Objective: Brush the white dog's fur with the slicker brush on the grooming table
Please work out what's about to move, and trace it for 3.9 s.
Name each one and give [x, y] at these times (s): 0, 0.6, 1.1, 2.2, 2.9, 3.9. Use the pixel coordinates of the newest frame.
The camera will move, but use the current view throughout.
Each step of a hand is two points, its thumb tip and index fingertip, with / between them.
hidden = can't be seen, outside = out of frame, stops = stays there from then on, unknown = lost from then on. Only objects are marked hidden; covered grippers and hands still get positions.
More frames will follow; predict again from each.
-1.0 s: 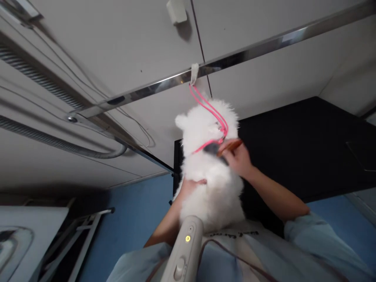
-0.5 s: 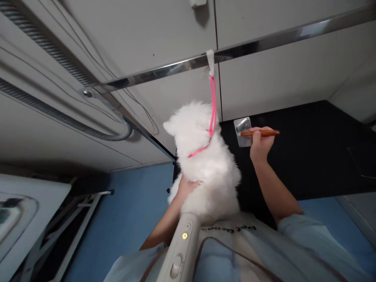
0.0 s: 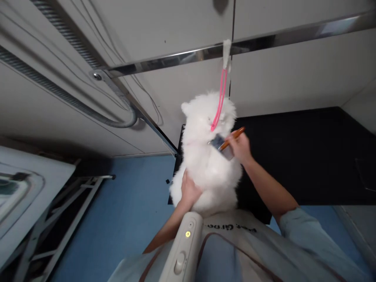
slicker brush with orange handle: [226, 142] [210, 137] [201, 178] [252, 168] [215, 157] [211, 144]
fluffy white dog: hidden [215, 154] [228, 155] [234, 163] [232, 153] [235, 161]
right hand: [226, 144]/[230, 143] [206, 141]/[210, 141] [206, 158]/[210, 158] [237, 176]/[238, 175] [210, 167]/[211, 165] [204, 155]/[206, 153]

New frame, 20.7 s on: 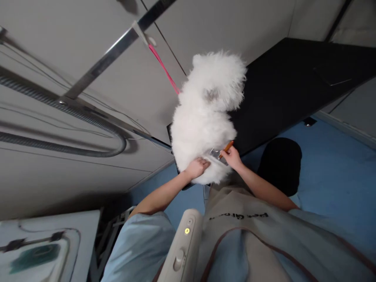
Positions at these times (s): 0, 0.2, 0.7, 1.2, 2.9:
slicker brush with orange handle: [221, 153] [229, 154] [244, 151] [220, 152] hidden
fluffy white dog: [204, 116] [209, 118] [217, 121] [207, 114] [208, 114]
left hand: [204, 166]/[209, 164] [201, 167]/[208, 163] [202, 164]/[205, 165] [197, 162]/[205, 155] [204, 164]/[202, 157]

